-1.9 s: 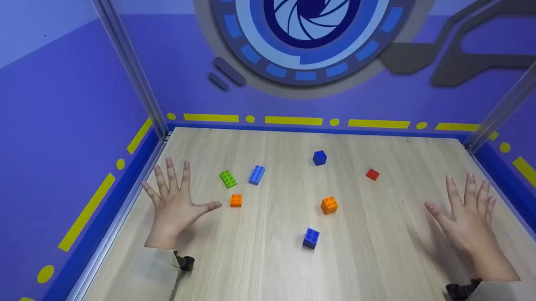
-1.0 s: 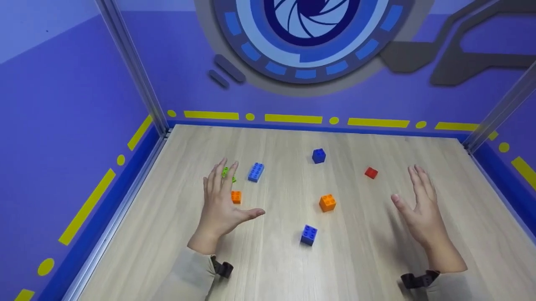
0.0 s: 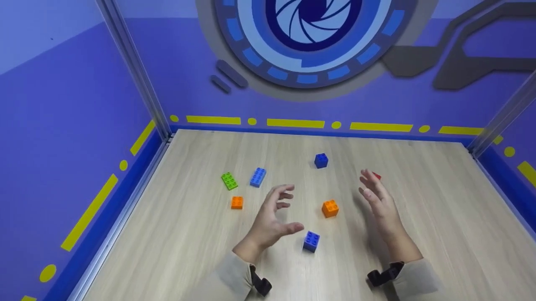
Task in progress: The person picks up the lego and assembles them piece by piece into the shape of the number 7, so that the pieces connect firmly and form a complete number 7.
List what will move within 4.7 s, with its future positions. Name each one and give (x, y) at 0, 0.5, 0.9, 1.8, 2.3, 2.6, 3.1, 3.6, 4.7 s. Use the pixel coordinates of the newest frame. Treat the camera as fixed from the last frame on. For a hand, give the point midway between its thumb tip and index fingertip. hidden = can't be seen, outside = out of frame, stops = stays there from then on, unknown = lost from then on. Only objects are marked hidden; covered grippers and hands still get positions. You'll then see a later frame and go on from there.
tall orange square brick: (330, 208) (330, 208) (330, 208) (330, 213) (330, 212) (324, 216) (315, 226) (314, 231) (312, 232)
left hand: (302, 205) (315, 229) (318, 241) stops
right hand: (367, 183) (353, 192) (341, 202) (335, 213) (334, 214) (330, 216) (323, 227) (320, 232) (317, 234)

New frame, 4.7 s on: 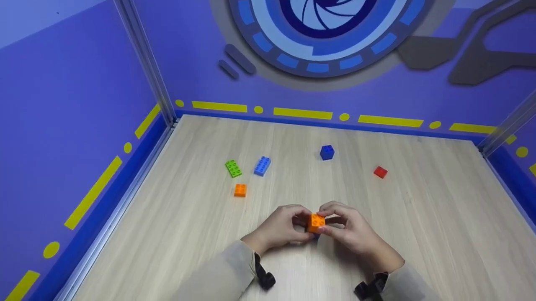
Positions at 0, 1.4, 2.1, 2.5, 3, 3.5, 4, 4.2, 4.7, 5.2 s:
dark blue square brick: (327, 152) (327, 152) (327, 152) (324, 156) (324, 163) (323, 170) (327, 182) (328, 189) (323, 207) (317, 215)
right hand: (320, 226) (343, 161) (332, 155) (330, 159) (328, 165) (327, 169) (333, 182) (336, 190) (329, 208) (321, 215)

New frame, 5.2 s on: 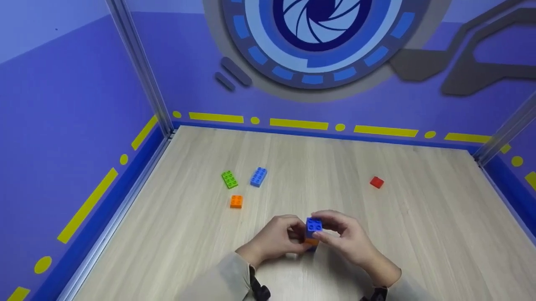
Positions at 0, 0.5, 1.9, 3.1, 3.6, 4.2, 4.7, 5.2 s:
lime green 2x4 plate: (229, 179) (229, 179) (229, 179) (230, 181) (230, 183) (227, 184) (228, 180) (252, 189)
left hand: (314, 244) (313, 244) (313, 245) (234, 183) (231, 184) (229, 188) (231, 186) (253, 196)

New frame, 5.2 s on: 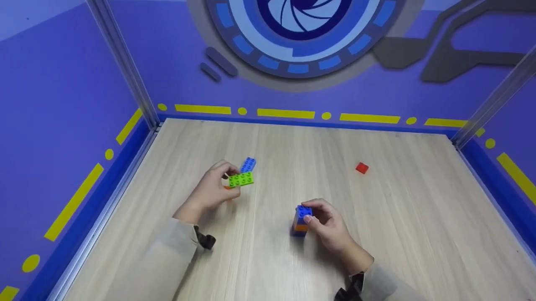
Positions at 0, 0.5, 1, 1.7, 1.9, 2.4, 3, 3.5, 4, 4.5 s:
lime green 2x4 plate: (241, 179) (272, 191) (288, 203) (295, 208) stops
left hand: (243, 185) (273, 196) (290, 209) (296, 214) (299, 216) (301, 216) (306, 213) stops

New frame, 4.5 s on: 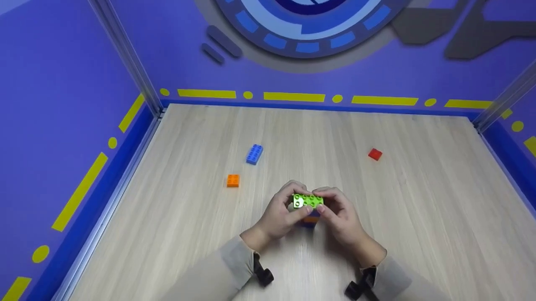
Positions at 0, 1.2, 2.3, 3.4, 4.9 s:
red square plate: (375, 154) (375, 154) (375, 154) (358, 159) (294, 167)
left hand: (315, 204) (324, 158) (373, 154) (364, 164) (302, 173)

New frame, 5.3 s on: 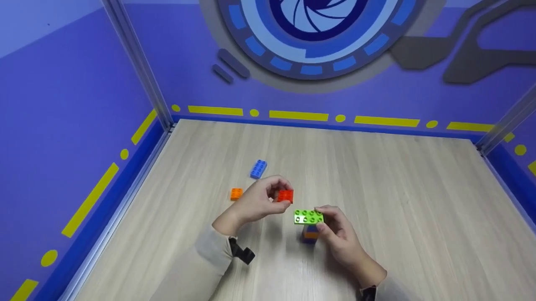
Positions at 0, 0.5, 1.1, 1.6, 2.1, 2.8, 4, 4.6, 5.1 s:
red square plate: (285, 196) (284, 207) (286, 213) (285, 215) stops
light blue 2x4 brick: (258, 169) (258, 169) (258, 169) (258, 169) (258, 169) (258, 169) (258, 169) (260, 173) (269, 179)
left hand: (294, 201) (293, 213) (294, 218) (298, 222) (300, 223) stops
right hand: (319, 220) (319, 219) (319, 220) (318, 220) (318, 220) (320, 194) (268, 168) (269, 172) (278, 180)

